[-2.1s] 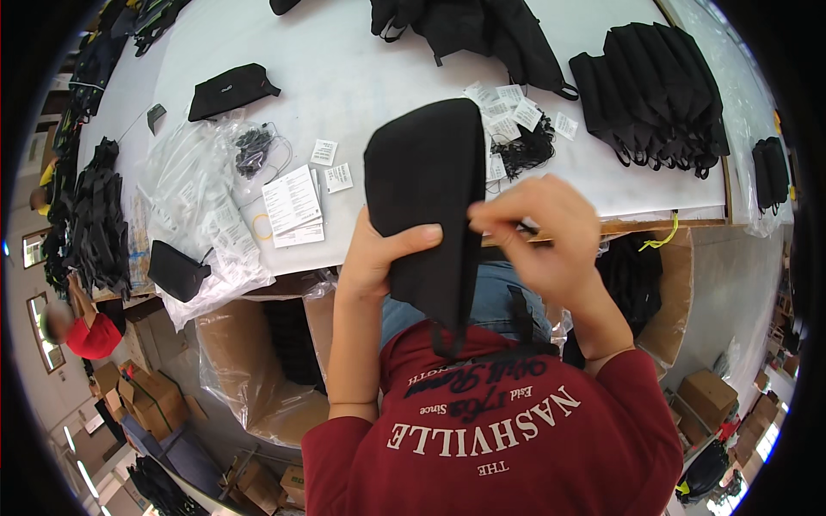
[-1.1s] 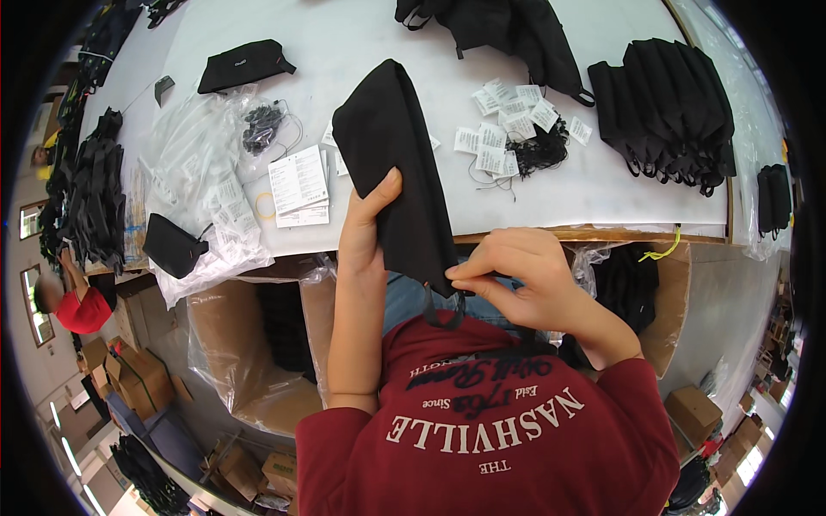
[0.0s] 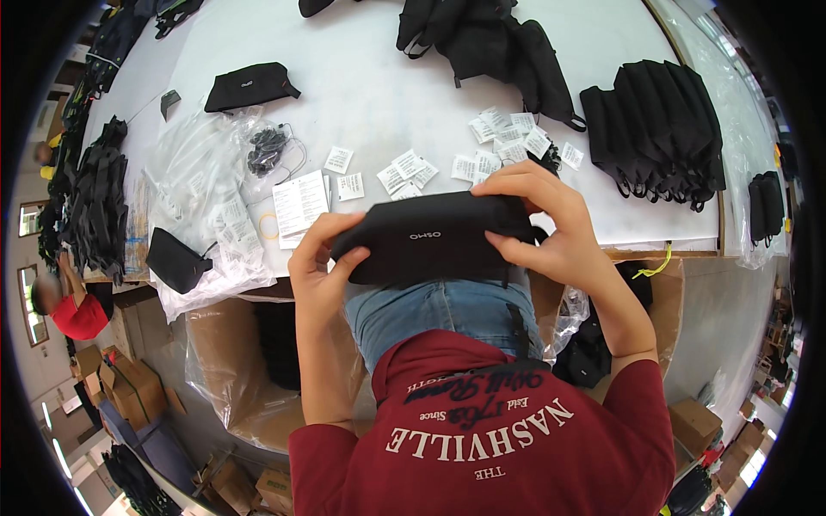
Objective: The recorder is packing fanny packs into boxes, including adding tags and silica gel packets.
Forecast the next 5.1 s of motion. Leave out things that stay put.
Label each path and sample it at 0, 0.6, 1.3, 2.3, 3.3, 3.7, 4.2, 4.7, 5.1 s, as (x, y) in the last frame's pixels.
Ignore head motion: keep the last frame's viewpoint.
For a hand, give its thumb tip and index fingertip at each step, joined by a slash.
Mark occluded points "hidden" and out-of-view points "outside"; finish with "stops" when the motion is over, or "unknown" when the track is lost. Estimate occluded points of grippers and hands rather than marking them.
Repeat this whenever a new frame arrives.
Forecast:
black zippered pouch: (432, 240) (480, 229) (699, 125) hidden hidden hidden hidden hidden hidden
black zippered pouch: (249, 86) (249, 86) (249, 86) (249, 86) (249, 86) (249, 86) (249, 86) (262, 86) (420, 127)
black and white hang tag: hidden hidden (296, 195) (406, 230) (440, 242) (444, 244) (454, 265) (465, 275) (462, 201)
thin black tag string: hidden hidden hidden (473, 205) (481, 224) (466, 217) (449, 209) (481, 224) (476, 215)
left hand: (369, 251)/(349, 210) (381, 230)/(380, 208) (313, 224)/(299, 204) (400, 236)/(395, 223) (437, 239)/(435, 208) (447, 239)/(451, 210) (434, 200)/(433, 191) (320, 86)/(311, 91) (448, 187)/(457, 174)
right hand: (499, 240)/(484, 194) (549, 216)/(541, 193) (711, 156)/(709, 143) (480, 216)/(482, 207) (467, 225)/(472, 217) (465, 221)/(467, 214) (461, 231)/(464, 239) (479, 247)/(475, 253) (472, 194)/(469, 194)

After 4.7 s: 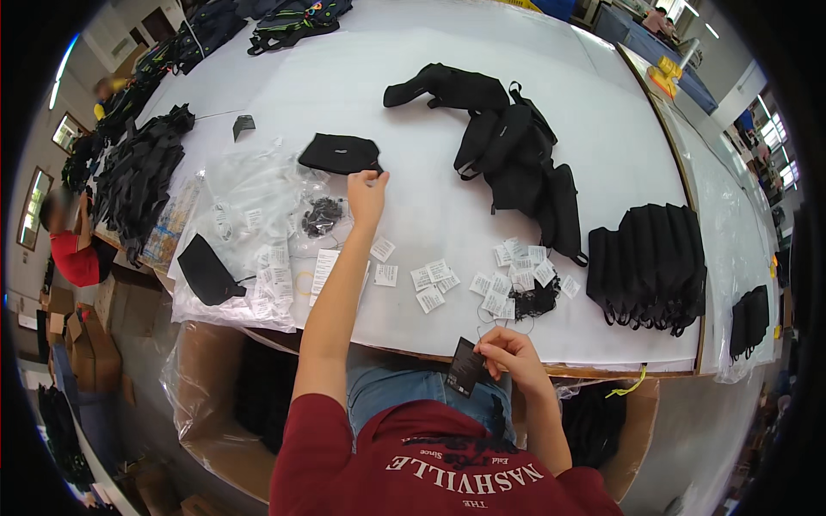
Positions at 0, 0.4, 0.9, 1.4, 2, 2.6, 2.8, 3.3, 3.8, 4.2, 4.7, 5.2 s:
black zippered pouch: (339, 154) (463, 242) (462, 259) (457, 269) (457, 269) (457, 269) (457, 282) (470, 316) (462, 339) (455, 342) (452, 341) (439, 329)
black and white hang tag: (465, 366) (477, 308) (463, 337) (473, 341) (470, 343) (469, 373) (472, 373) (481, 374) hidden hidden hidden (471, 355)
thin black tag string: (488, 329) (486, 321) (483, 311) (477, 322) (476, 327) (462, 343) hidden hidden hidden hidden hidden hidden
left hand: (384, 173)/(375, 175) (468, 293)/(477, 285) (453, 302)/(451, 298) (463, 325)/(462, 321) (469, 332)/(466, 328) (466, 362)/(461, 353) (484, 390)/(478, 382) (462, 346)/(468, 325) (434, 359)/(452, 348) (423, 364)/(437, 351) (420, 369)/(440, 356) (429, 368)/(436, 343)
right hand: (482, 346)/(477, 351) (487, 303)/(483, 303) (489, 321)/(487, 313) (489, 327)/(495, 323) (483, 326)/(481, 329) (470, 324)/(476, 328) (437, 330)/(447, 315) (499, 331)/(505, 327) (490, 358)/(499, 353) (477, 371)/(486, 365) (479, 350)/(486, 344) (480, 329)/(493, 280)

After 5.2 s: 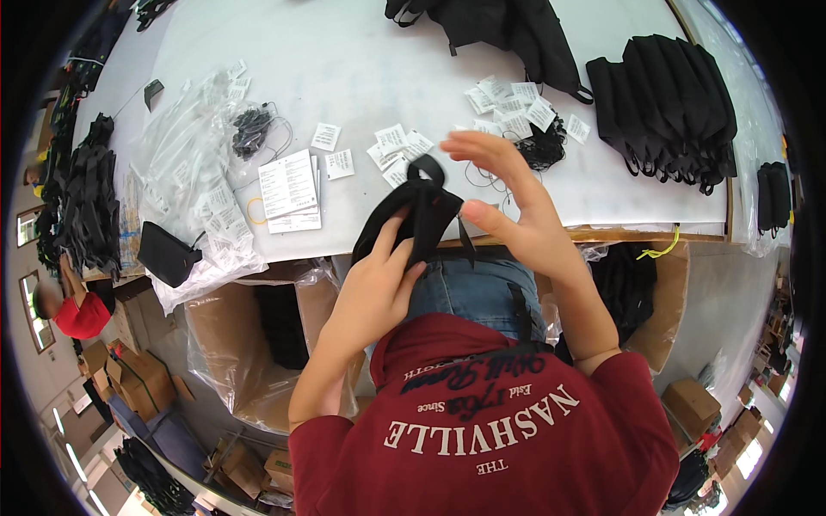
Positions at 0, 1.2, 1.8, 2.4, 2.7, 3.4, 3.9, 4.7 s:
black zippered pouch: (410, 222) (449, 272) (443, 254) (453, 264) (451, 265) (375, 200) (367, 195) (452, 225)
black and white hang tag: (466, 240) (512, 145) (497, 131) hidden hidden hidden hidden hidden
left hand: (419, 269)/(418, 235) (437, 311)/(421, 295) (434, 284)/(418, 260) (435, 251)/(430, 236) (395, 145)/(389, 130) (383, 225)/(379, 186) (358, 204)/(367, 179) (458, 253)/(446, 199)
right hand: (460, 214)/(459, 139) (518, 142)/(510, 165) (496, 130)/(506, 161) (471, 278)/(486, 263) (473, 285)/(496, 265) (449, 246)/(451, 229) (472, 224)/(469, 213) (496, 155)/(497, 130)

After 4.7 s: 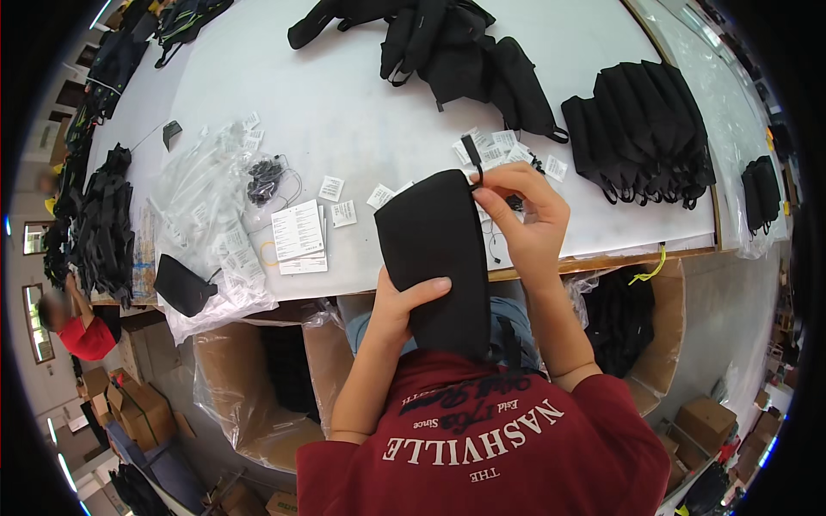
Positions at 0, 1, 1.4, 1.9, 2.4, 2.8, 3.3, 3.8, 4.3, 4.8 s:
black zippered pouch: (436, 258) (372, 231) (432, 255) (371, 225) (423, 251) (426, 278) (555, 152) (687, 112) (700, 115) hidden
left hand: (445, 285)/(435, 241) (350, 223)/(379, 219) (426, 277)/(436, 230) (357, 220)/(376, 211) (370, 253)/(311, 211) (375, 292)/(368, 260) (337, 276)/(339, 270) (270, 245)/(247, 235) (282, 241)/(262, 232) (274, 237)/(262, 243)
right hand: (471, 197)/(470, 176) (437, 322)/(437, 311) (479, 187)/(489, 180) (435, 310)/(426, 286) (472, 264)/(453, 210) (488, 263)/(486, 240) (612, 167)/(622, 153) (692, 148)/(692, 116) (698, 126)/(700, 113) (497, 237)/(499, 232)

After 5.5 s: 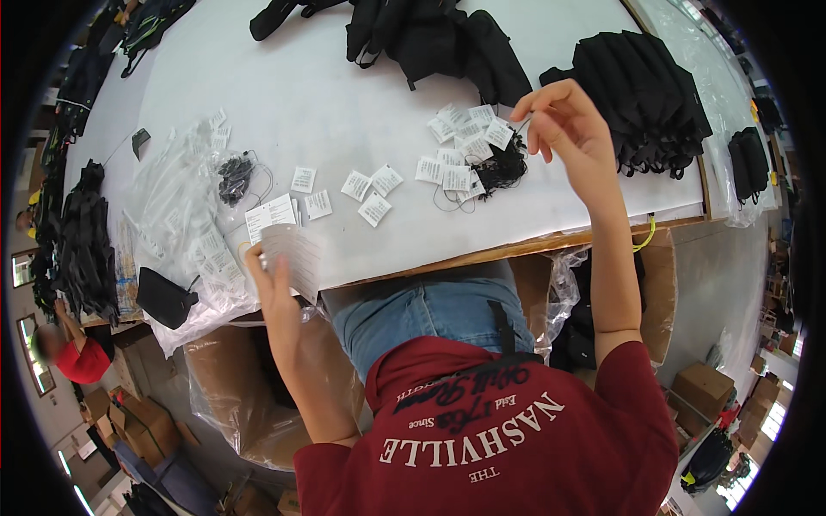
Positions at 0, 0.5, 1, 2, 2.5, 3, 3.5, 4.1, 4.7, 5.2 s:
black and white hang tag: (292, 259) (397, 256) (426, 266) (445, 249) (438, 256) (434, 258) (480, 267) (469, 258) (454, 246) hidden
thin black tag string: (520, 126) (434, 225) (444, 245) (445, 222) (428, 219) (442, 226) (503, 237) (478, 234) (447, 230) (456, 244)
black zippered pouch: hidden hidden hidden hidden (406, 15) (392, 194) (388, 199) (421, 207) (411, 215) (411, 219)
black zippered pouch: (386, 14) (386, 14) (386, 14) (386, 14) outside (395, 125) (442, 128) (426, 170) stops
black zippered pouch: (360, 25) (360, 25) (360, 25) (360, 25) outside (328, 116) (329, 134) stops
left hand: (286, 255)/(268, 241) (411, 248)/(401, 240) (425, 276)/(426, 250) (428, 74)/(417, 8) (394, 33)/(400, 4) (389, 220)/(397, 176) (450, 196)/(464, 178) (431, 240)/(426, 225) (426, 234)/(427, 229) (446, 249)/(442, 247)
right hand: (526, 123)/(531, 122) (439, 240)/(436, 204) (448, 249)/(450, 236) (449, 224)/(446, 234) (432, 230)/(433, 241) (451, 233)/(451, 242) (512, 249)/(509, 255) (453, 242)/(450, 233) (475, 224)/(476, 215) (466, 227)/(468, 232)

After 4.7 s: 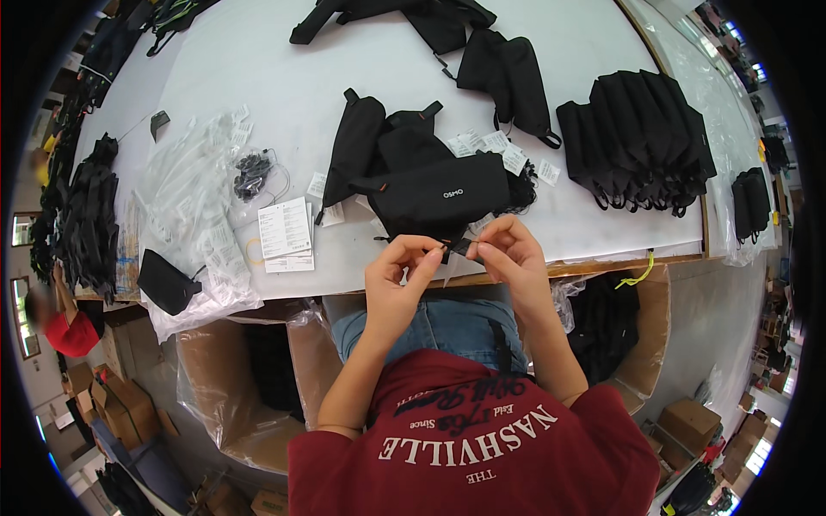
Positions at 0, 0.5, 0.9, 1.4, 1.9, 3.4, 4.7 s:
thin black tag string: (454, 250) (462, 264) (460, 266) (452, 268) hidden hidden hidden
black zippered pouch: (419, 232) (419, 236) (420, 238) (419, 238) (420, 227) (402, 242) (409, 276)
left hand: (435, 252)/(435, 247) (452, 268)/(448, 266) (452, 271)/(447, 270) (456, 273)/(448, 274) (480, 314)/(477, 306) (423, 315)/(408, 251) (387, 294)/(395, 275)
right hand: (481, 247)/(483, 238) (473, 249)/(473, 253) (468, 253)/(469, 260) (460, 260)/(468, 267) (433, 247)/(430, 205) (444, 294)/(440, 285) (457, 266)/(430, 242)

